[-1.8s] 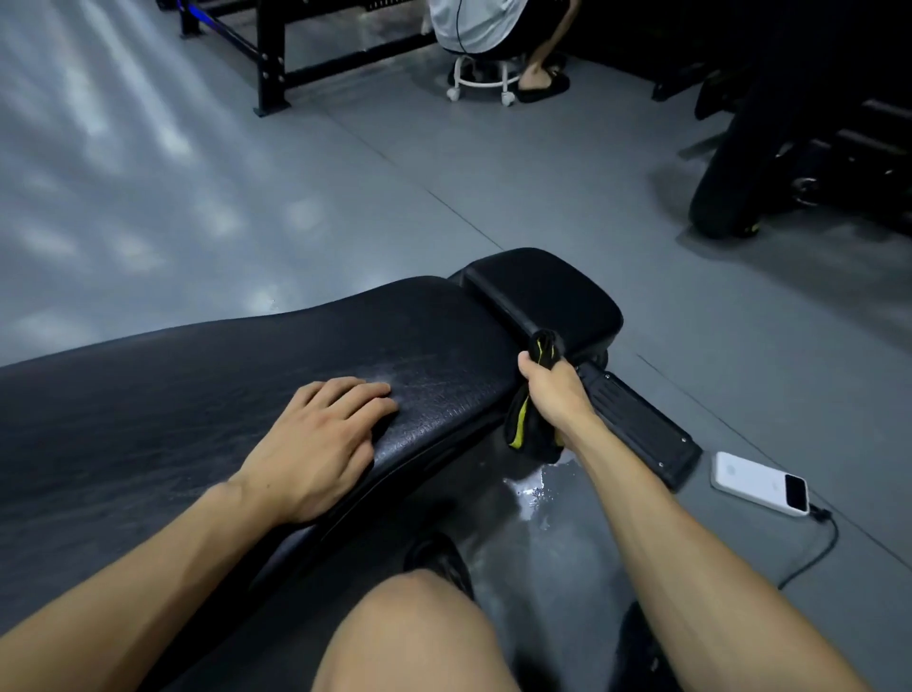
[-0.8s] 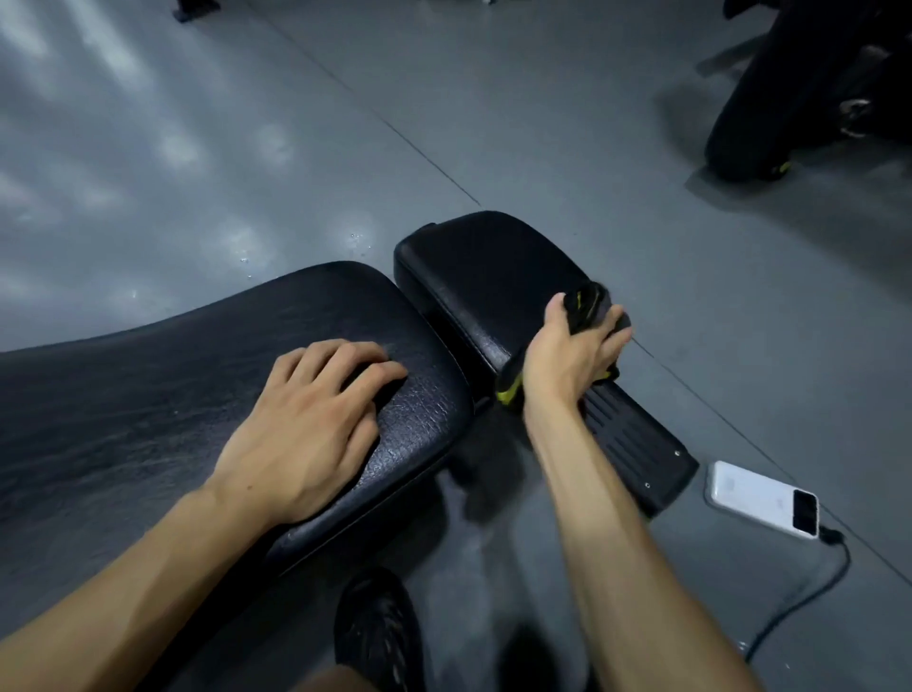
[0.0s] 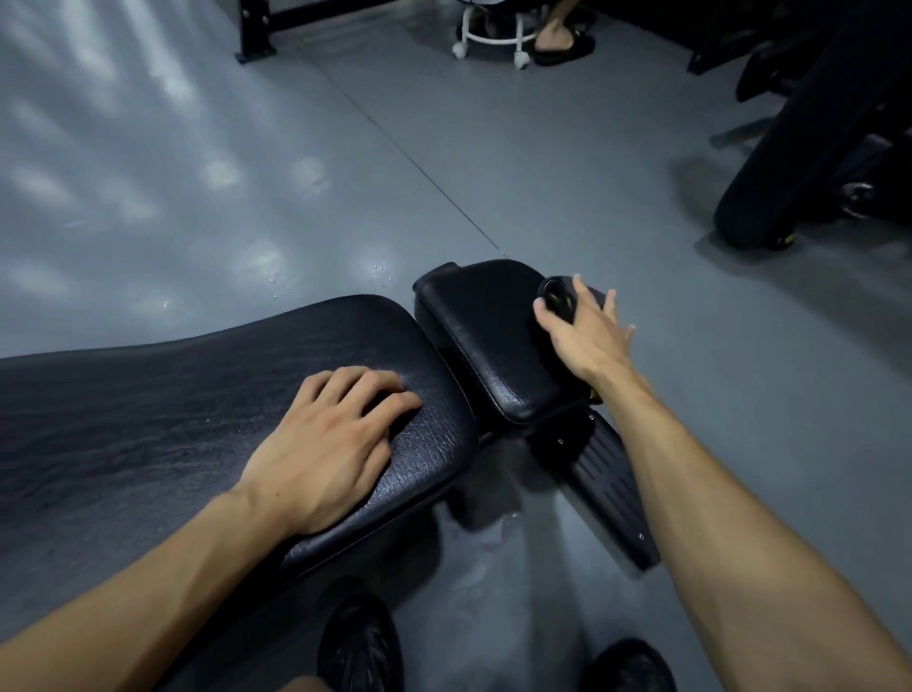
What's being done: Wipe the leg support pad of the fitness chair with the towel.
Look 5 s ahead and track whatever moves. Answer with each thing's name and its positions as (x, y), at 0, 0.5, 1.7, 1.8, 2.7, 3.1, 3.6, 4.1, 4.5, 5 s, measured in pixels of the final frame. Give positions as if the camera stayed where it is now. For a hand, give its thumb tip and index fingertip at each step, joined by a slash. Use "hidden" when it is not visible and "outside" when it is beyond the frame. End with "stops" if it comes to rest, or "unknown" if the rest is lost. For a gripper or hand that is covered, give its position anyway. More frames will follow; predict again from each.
dark gray and yellow towel: (567, 311) (543, 302) (509, 333) (507, 341) (392, 301) (384, 302) (183, 523) (72, 490) (183, 362) (217, 461)
left hand: (379, 440)/(406, 405) (379, 443)/(407, 405) (361, 456)/(378, 426) (306, 479)/(323, 443) (199, 499)/(205, 442) (194, 512)/(201, 463) outside outside outside outside
right hand: (538, 302)/(566, 281) (488, 308)/(510, 270) (459, 357)/(455, 299) (442, 356)/(455, 302) (336, 313)/(350, 270) (325, 324)/(338, 266) (162, 609)/(108, 523) outside (63, 375)/(139, 321) (151, 489)/(215, 395)

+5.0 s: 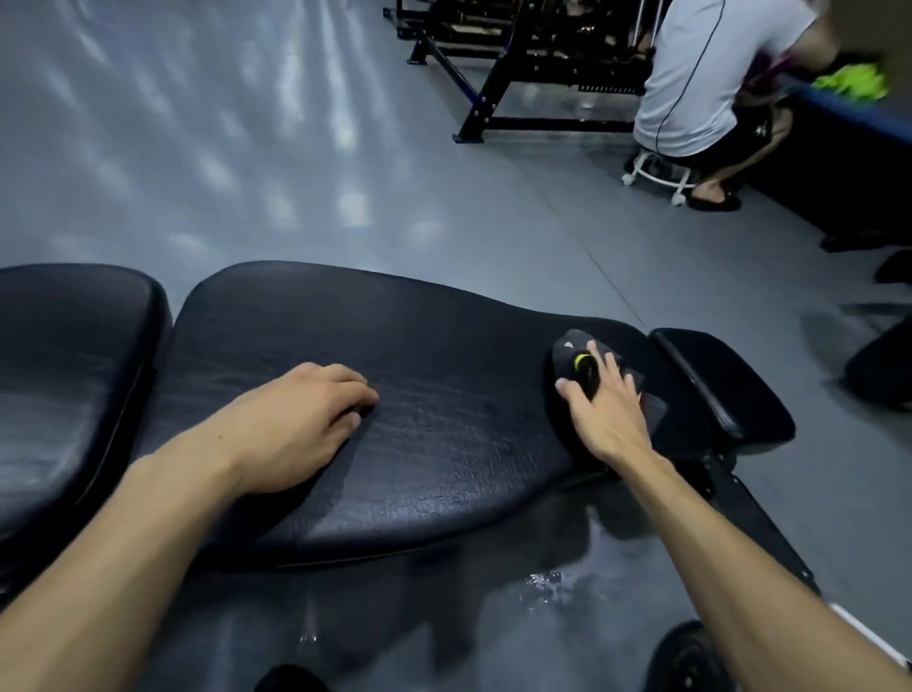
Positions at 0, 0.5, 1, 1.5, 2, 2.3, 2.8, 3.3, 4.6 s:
dark gray and yellow towel: (598, 380) (548, 406) (423, 457) (281, 515) (345, 440) (360, 356) (226, 361) (223, 295) (129, 482)
left hand: (357, 407)/(382, 394) (318, 404)/(348, 388) (172, 439)/(220, 423) (140, 478)/(211, 442) (99, 469)/(175, 447) (54, 387)/(144, 357) (37, 342)/(121, 314) (56, 328)/(135, 297) outside
right hand: (564, 381)/(596, 344) (517, 410)/(546, 367) (394, 491)/(421, 416) (228, 593)/(223, 478) (260, 456)/(297, 376) (332, 372)/(352, 328) (222, 404)/(187, 344) (203, 320)/(201, 274) (57, 581)/(17, 477)

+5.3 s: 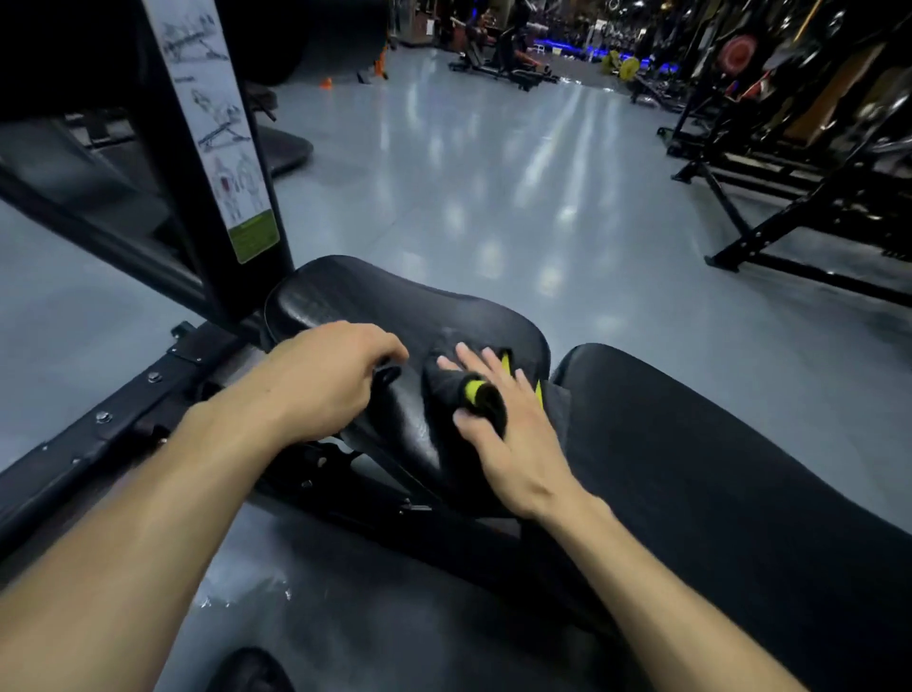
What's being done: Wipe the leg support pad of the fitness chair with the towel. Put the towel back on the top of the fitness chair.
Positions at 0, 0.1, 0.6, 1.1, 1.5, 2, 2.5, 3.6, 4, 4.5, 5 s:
dark gray and yellow towel: (492, 392) (504, 326) (476, 326) (415, 279) (332, 261) (297, 339) (426, 472) (274, 276) (280, 454) (500, 536) (660, 572)
left hand: (361, 361)/(413, 352) (351, 351)/(402, 343) (321, 308)/(368, 299) (202, 275)/(254, 268) (134, 269)/(196, 251) (161, 262)/(222, 249) (156, 295)/(226, 294) (85, 266)/(140, 258) (168, 304)/(207, 299) outside/(534, 596) (658, 489)/(660, 497)
right hand: (457, 413)/(441, 352) (484, 331)/(482, 310) (466, 346)/(452, 321) (393, 283)/(401, 303) (255, 261)/(282, 266) (215, 401)/(231, 344) (364, 537)/(367, 445) (183, 314)/(235, 331) (333, 360)/(272, 383) (563, 366)/(507, 417) (689, 585)/(659, 542)

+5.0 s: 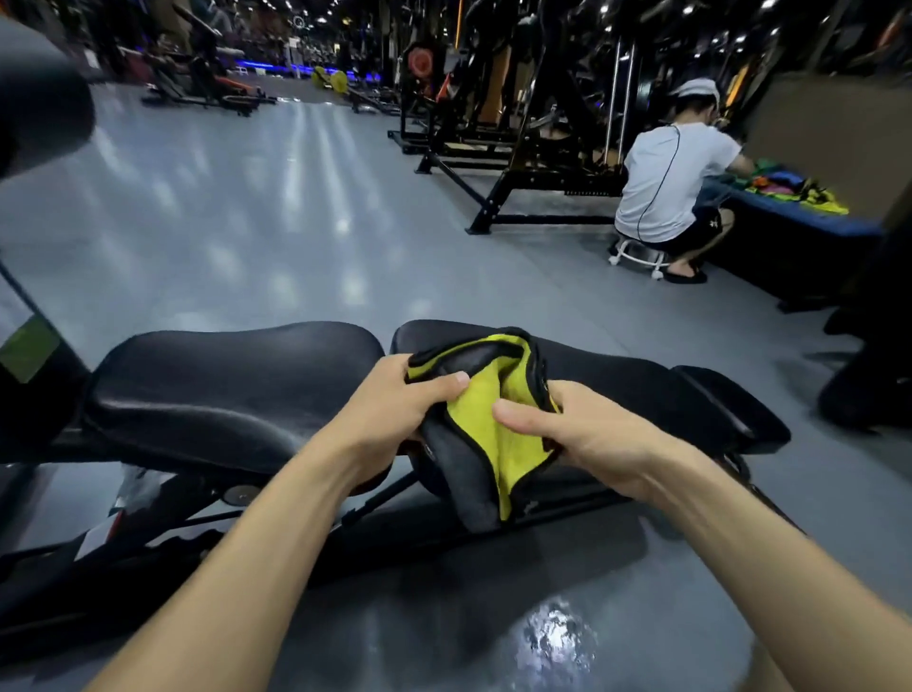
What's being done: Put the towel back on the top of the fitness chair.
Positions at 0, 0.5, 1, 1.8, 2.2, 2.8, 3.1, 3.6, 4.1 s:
dark gray and yellow towel: (484, 421) (522, 359) (628, 258) outside hidden hidden hidden hidden hidden
left hand: (467, 379)/(471, 385) (510, 333)/(513, 331) (610, 244)/(614, 258) outside unknown
right hand: (492, 412)/(478, 407) (551, 336)/(555, 362) (648, 249)/(647, 264) outside outside unknown

